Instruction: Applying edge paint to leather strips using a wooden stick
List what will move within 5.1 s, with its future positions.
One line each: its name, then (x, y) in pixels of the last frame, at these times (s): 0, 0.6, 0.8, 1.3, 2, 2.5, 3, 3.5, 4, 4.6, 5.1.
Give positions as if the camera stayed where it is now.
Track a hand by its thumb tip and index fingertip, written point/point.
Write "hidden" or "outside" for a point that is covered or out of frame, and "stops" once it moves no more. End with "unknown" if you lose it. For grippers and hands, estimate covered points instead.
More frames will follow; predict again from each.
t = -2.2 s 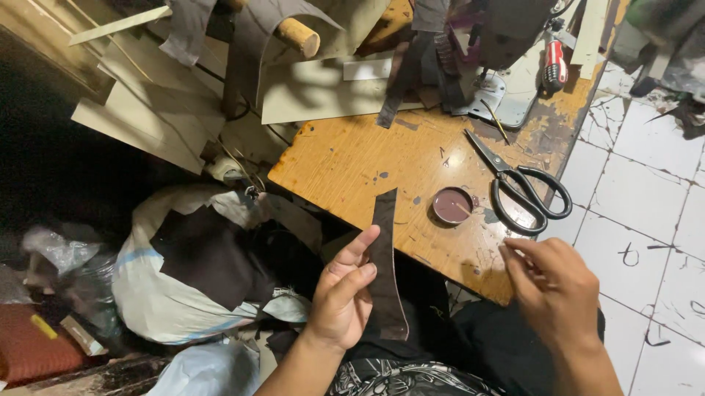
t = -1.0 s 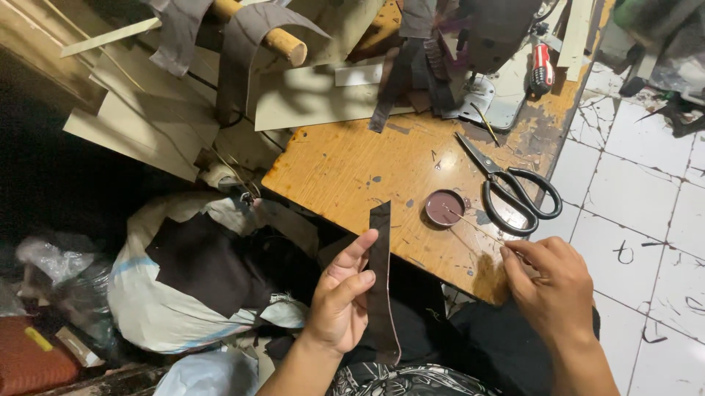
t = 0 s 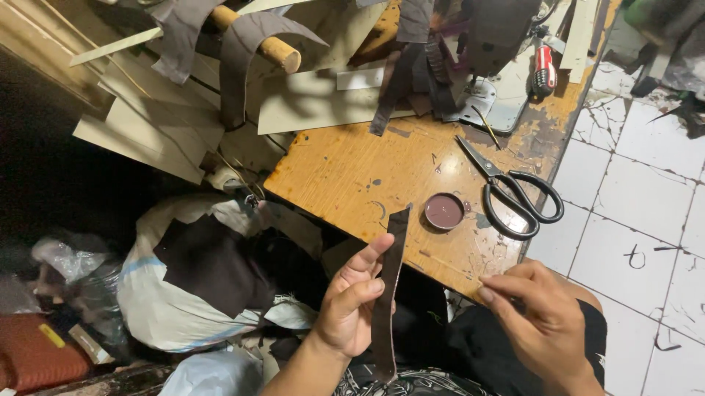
dark brown leather strip: (388, 293) (386, 298) (385, 299) (383, 303) (383, 308) (382, 309) (386, 309) (390, 299) (393, 303) (385, 319) (386, 319)
thin wooden stick: (453, 268) (437, 280) (428, 294) (433, 282) (439, 277) (443, 276) (455, 259) (464, 249) (457, 260) (445, 265) (444, 267)
left hand: (380, 284)/(391, 240) (380, 288)/(391, 244) (378, 288)/(390, 243) (376, 293)/(390, 247) (378, 300)/(394, 249) (378, 301)/(396, 251) (381, 303)/(399, 253) (388, 281)/(396, 247) (387, 286)/(394, 250) (382, 299)/(396, 255) (382, 299)/(397, 255)
right hand: (484, 294)/(485, 278) (466, 303)/(466, 287) (463, 312)/(460, 299) (464, 303)/(462, 289) (468, 296)/(468, 282) (474, 296)/(470, 287) (481, 285)/(478, 282) (480, 277)/(478, 270) (477, 287)/(474, 277) (470, 289)/(472, 282) (470, 293)/(470, 282)

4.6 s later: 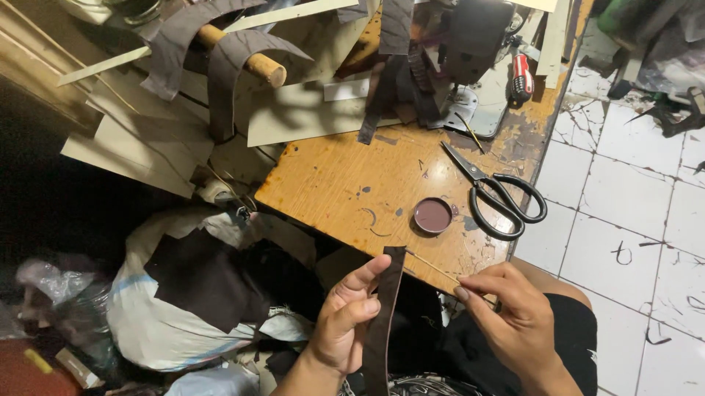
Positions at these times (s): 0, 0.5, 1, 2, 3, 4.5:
dark brown leather strip: (379, 324) (380, 325) (382, 324) (383, 324) (378, 325) (367, 298)
thin wooden stick: (435, 268) (434, 271) (442, 269) (432, 273) (417, 307) (464, 239)
left hand: (375, 305)/(387, 261) (375, 305)/(388, 261) (378, 306)/(391, 261) (382, 306)/(395, 264) (379, 306)/(391, 262) (358, 279)/(350, 271)
right hand: (460, 291)/(461, 284) (460, 295)/(460, 284) (468, 291)/(466, 282) (450, 296)/(452, 291) (440, 318)/(440, 309) (482, 254)/(485, 251)

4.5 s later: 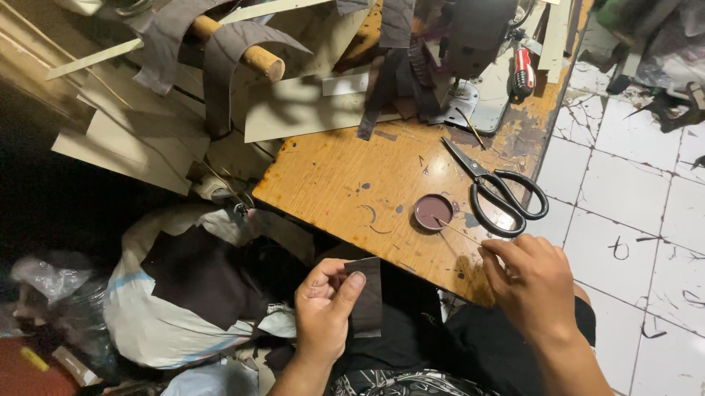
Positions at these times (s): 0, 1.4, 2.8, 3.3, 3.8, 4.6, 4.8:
dark brown leather strip: (367, 297) (370, 279) stops
thin wooden stick: (465, 236) (423, 284) (409, 295) (407, 306) (410, 296) stops
left hand: (358, 277)/(350, 269) (368, 287)/(362, 283) (368, 286)/(362, 284) (370, 286)/(363, 282) (367, 288)/(360, 285) stops
right hand: (483, 251)/(486, 249) (453, 312)/(457, 299) (439, 320)/(444, 309) (439, 326)/(444, 316) (444, 317)/(449, 308) (441, 321)/(448, 310) (446, 322)/(451, 312)

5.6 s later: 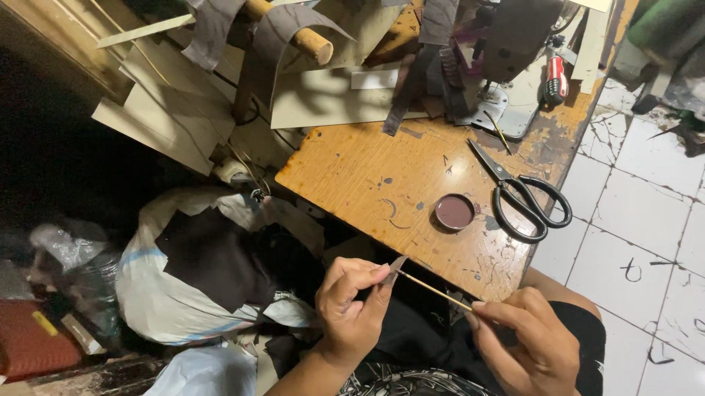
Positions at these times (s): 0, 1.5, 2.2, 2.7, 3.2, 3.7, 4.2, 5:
dark brown leather strip: (392, 272) (376, 308) (383, 305) (384, 303) (378, 304) stops
thin wooden stick: (436, 290) (442, 259) (480, 233) (485, 238) (485, 236) (446, 263) (446, 262) (435, 275)
left hand: (389, 276)/(386, 273) (379, 269)/(383, 237) (378, 273)/(382, 235) (377, 270)/(381, 236) (374, 274)/(384, 237) (383, 289)/(396, 248) stops
right hand: (470, 316)/(478, 305) (467, 293)/(467, 280) (505, 256)/(504, 251) (512, 263)/(513, 257) (515, 262)/(516, 255) (477, 295)/(481, 281) (477, 293)/(481, 278) (462, 303)/(462, 292)

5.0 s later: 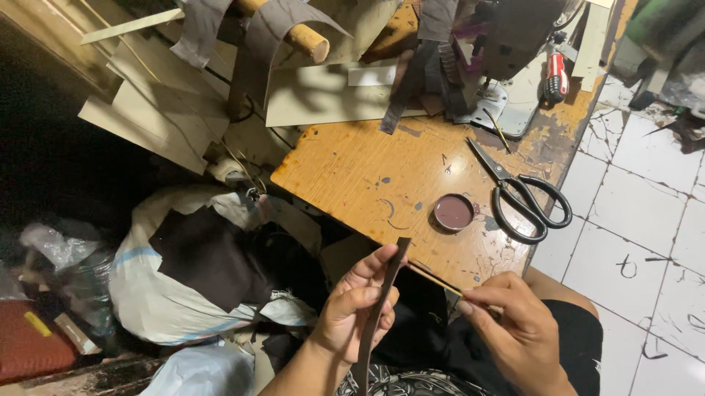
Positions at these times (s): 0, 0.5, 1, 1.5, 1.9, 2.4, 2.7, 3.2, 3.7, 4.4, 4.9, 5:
dark brown leather strip: (376, 312) (374, 312) (383, 304) (383, 297) (388, 284) (387, 258) (385, 251) (392, 254) (392, 253) (385, 245) stops
thin wooden stick: (436, 278) (423, 304) (429, 284) (423, 308) (424, 308) (435, 280) (430, 286) (424, 291) (426, 287) (423, 307) (420, 312) (431, 301)
left hand: (382, 292)/(393, 249) (380, 286)/(390, 244) (380, 278)/(389, 245) (380, 283)/(390, 241) (380, 277)/(378, 230) (381, 273)/(380, 246) (379, 281)/(381, 239) (382, 288)/(389, 243) (382, 290)/(389, 243) (382, 286)/(383, 232) (386, 282)/(376, 226) (388, 275)/(373, 230)
right hand: (464, 307)/(464, 296) (454, 319)/(453, 304) (459, 309)/(460, 296) (453, 321)/(451, 309) (456, 322)/(454, 313) (461, 307)/(460, 297) (456, 308)/(455, 300) (450, 312)/(449, 302) (450, 309)/(451, 300) (452, 323)/(452, 312) (450, 327)/(450, 318) (458, 320)/(458, 311)

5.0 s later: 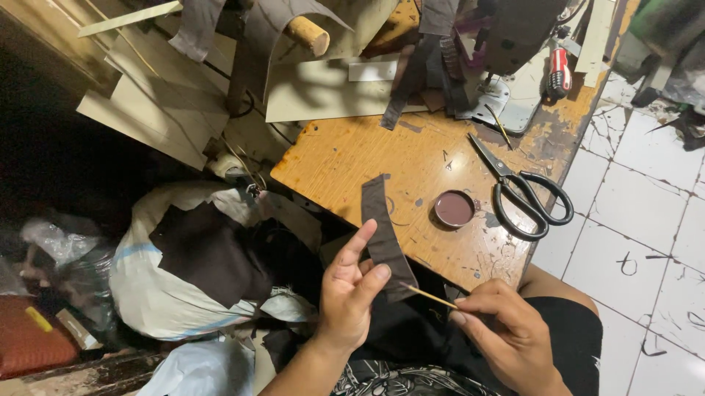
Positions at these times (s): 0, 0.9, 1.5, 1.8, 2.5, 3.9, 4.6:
dark brown leather strip: (382, 240) (370, 226) (360, 215) (347, 201) (273, 197) (323, 106) (327, 106)
thin wooden stick: (430, 296) (466, 247) (466, 251) (467, 253) (473, 251) (464, 249) (474, 245)
left hand: (387, 270)/(372, 225) (379, 263)/(373, 236) (368, 246)/(343, 213) (351, 231)/(329, 206) (270, 211)/(260, 203) (310, 91)/(308, 83) (316, 92)/(317, 95)
right hand: (457, 315)/(457, 306) (479, 278)/(480, 270) (477, 278)/(478, 270) (475, 279)/(479, 270) (482, 281)/(486, 272) (472, 276)/(478, 269) (480, 274)/(483, 266)

